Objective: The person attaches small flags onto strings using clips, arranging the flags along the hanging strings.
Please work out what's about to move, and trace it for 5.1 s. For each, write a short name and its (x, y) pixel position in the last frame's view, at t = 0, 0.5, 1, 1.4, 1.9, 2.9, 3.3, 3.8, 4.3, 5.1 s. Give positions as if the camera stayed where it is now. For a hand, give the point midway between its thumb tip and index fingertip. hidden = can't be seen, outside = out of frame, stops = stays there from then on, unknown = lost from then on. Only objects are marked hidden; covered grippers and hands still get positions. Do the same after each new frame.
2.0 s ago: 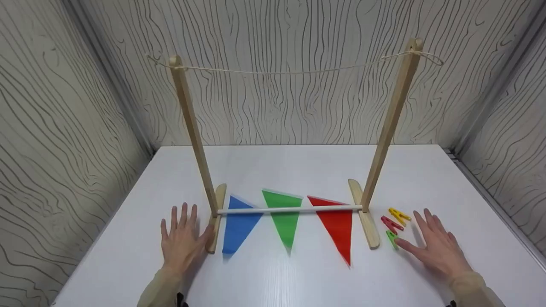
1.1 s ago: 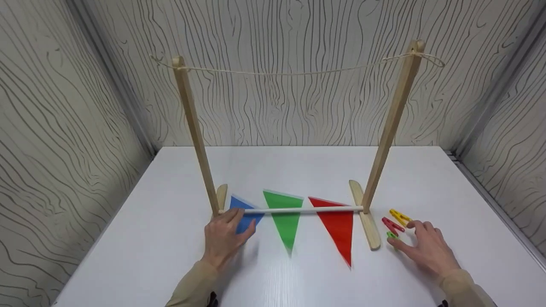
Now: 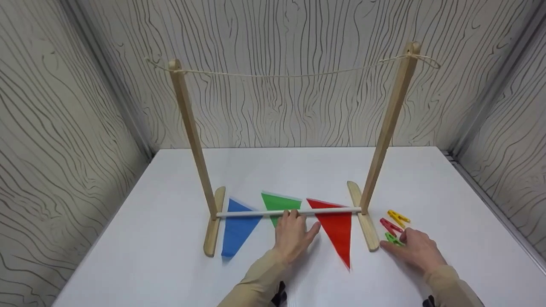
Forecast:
red triangular flag: (336, 225) (336, 225) (335, 226) (330, 229) (331, 229) (326, 233) (324, 235) (318, 235) (315, 240) (312, 212)
left hand: (320, 228) (332, 236) (331, 236) (325, 235) (330, 232) unknown
right hand: (395, 252) (396, 252) (398, 252) (399, 253) (401, 254) (402, 252) (402, 252) (401, 253) (401, 252) (399, 240)

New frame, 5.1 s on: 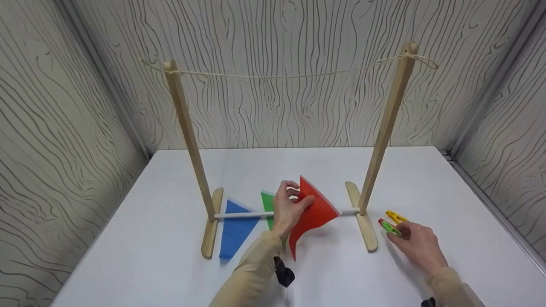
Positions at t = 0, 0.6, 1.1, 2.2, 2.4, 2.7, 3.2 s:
red triangular flag: (311, 213) (311, 207) (312, 203) (313, 184) (318, 179) (319, 172) (325, 164)
green clothespin: (392, 229) (387, 215) (381, 205) (396, 159) (398, 148) (405, 131) (422, 103)
left hand: (314, 199) (315, 198) (312, 194) (313, 171) (314, 166) (317, 162) (319, 153)
right hand: (398, 240) (394, 228) (390, 213) (412, 162) (416, 150) (424, 131) (442, 104)

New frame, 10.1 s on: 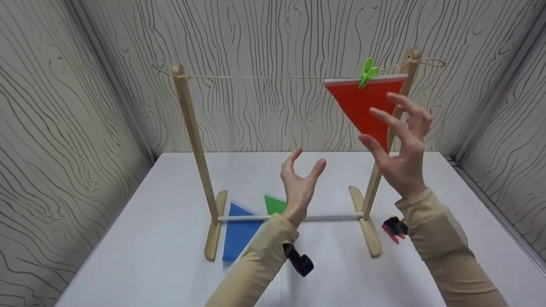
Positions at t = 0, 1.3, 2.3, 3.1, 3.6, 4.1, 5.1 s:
green triangular flag: (276, 207) (276, 207) (283, 221) (286, 227) (293, 229) (297, 228) (299, 234)
left hand: (319, 163) (289, 230) (284, 238) (283, 242) (285, 240) (298, 237) (299, 236)
right hand: (373, 131) (395, 226) (401, 237) stops

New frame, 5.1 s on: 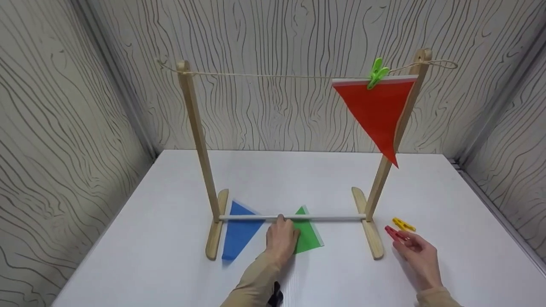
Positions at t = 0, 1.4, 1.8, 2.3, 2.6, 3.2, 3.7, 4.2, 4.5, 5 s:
green triangular flag: (303, 235) (294, 246) (294, 247) (290, 257) (290, 256) (290, 255) (290, 254) (293, 253) (294, 246) (294, 238)
left hand: (301, 236) (298, 241) (300, 238) (305, 239) (315, 247) (315, 250) (311, 234) (309, 229) (307, 226) (304, 217)

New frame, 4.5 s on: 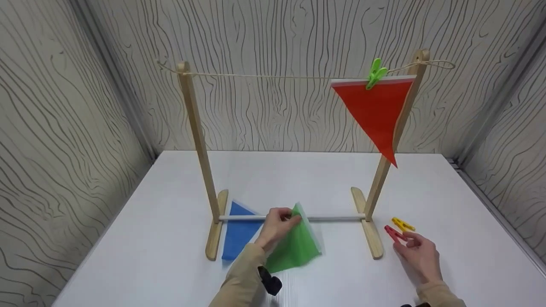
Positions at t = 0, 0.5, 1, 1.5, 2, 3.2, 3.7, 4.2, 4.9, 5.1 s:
green triangular flag: (294, 246) (294, 238) (298, 227) (298, 218) (300, 210) (297, 177) (297, 167) (299, 156) (300, 141) (300, 136)
red clothespin: (394, 234) (395, 234) (393, 231) (388, 222) (383, 219) (379, 204) (375, 185) (373, 156) (353, 113) (350, 105)
left hand: (307, 226) (304, 217) (300, 208) (294, 200) (291, 193) (279, 166) (278, 156) (279, 148) (281, 131) (281, 126)
right hand: (406, 245) (405, 246) (405, 243) (399, 232) (395, 226) (396, 211) (393, 192) (393, 162) (372, 115) (367, 107)

